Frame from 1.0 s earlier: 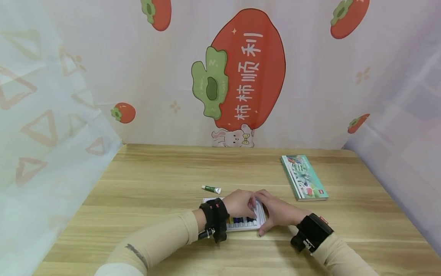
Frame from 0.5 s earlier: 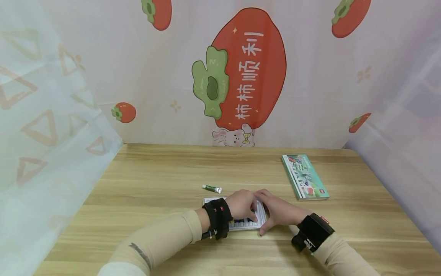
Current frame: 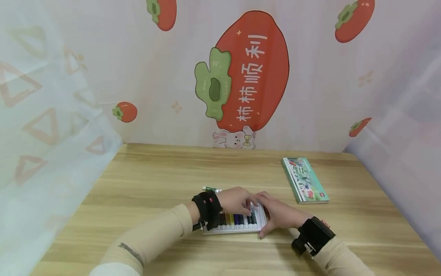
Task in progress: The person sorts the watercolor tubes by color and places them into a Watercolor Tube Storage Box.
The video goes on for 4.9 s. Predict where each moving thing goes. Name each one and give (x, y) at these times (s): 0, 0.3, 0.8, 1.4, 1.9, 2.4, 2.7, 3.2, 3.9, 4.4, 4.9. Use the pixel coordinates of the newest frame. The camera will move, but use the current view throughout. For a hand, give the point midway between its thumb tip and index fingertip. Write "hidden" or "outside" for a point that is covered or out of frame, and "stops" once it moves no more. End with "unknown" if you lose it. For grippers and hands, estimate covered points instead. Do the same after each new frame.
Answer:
green watercolor tube: (212, 189) (213, 189) (213, 189) (215, 189) (234, 189) (258, 212) (258, 215) (259, 217) hidden hidden (257, 214)
left hand: (251, 212) (235, 194) (214, 192) (212, 189) (237, 187) (257, 206) (256, 209) (258, 214) (257, 217) (256, 219) (218, 217)

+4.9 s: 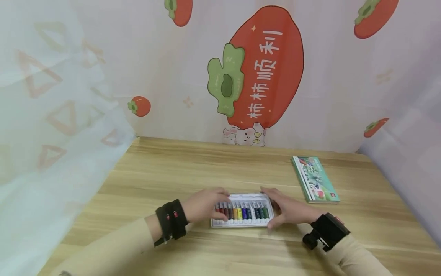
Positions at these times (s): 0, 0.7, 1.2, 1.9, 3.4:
green watercolor tube: (266, 212) (266, 212) (266, 212) (266, 212) (230, 242)
dark green watercolor tube: (262, 212) (262, 212) (262, 212) (262, 212) (228, 237)
white paint tube tray: (243, 210) (243, 210) (241, 211) (242, 211) (227, 219)
left hand: (226, 212) (220, 210) (228, 209) (233, 209) (201, 206)
right hand: (260, 207) (256, 211) (250, 211) (257, 207) (244, 225)

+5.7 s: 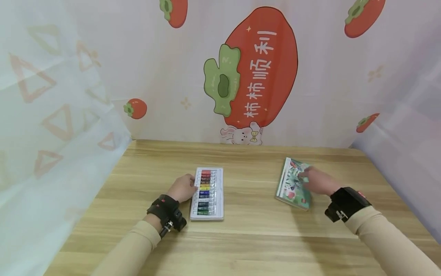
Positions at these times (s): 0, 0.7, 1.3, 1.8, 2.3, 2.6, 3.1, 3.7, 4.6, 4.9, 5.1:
green watercolor tube: (204, 213) (199, 213) (197, 210) (198, 202) (200, 198) (201, 201) (207, 202) (219, 200) (223, 198) (226, 196) (229, 195)
dark green watercolor tube: (204, 209) (200, 209) (200, 205) (202, 200) (204, 197) (205, 199) (211, 200) (222, 197) (227, 196) (230, 194) hidden
white paint tube tray: (208, 194) (208, 195) (214, 197) (220, 197) (222, 196) (223, 198) (228, 198) (231, 199) stops
teal watercolor box sleeve: (295, 183) (278, 183) (278, 181) (270, 181) (267, 181) (265, 181) (260, 183) (259, 183) stops
left hand: (192, 185) (195, 185) (198, 200) (203, 196) (202, 193) (200, 199) (206, 201) (216, 199) (218, 203) (220, 201) (225, 198)
right hand: (300, 180) (281, 183) (283, 181) (275, 180) (274, 176) (276, 173) (269, 174) stops

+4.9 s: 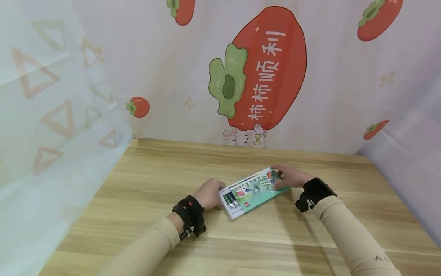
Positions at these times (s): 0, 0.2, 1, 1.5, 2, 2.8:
teal watercolor box sleeve: (259, 189) (258, 190) (261, 193) (257, 204) (257, 202) (237, 196)
left hand: (221, 204) (226, 202) (238, 201) (242, 210) (234, 183) (210, 196)

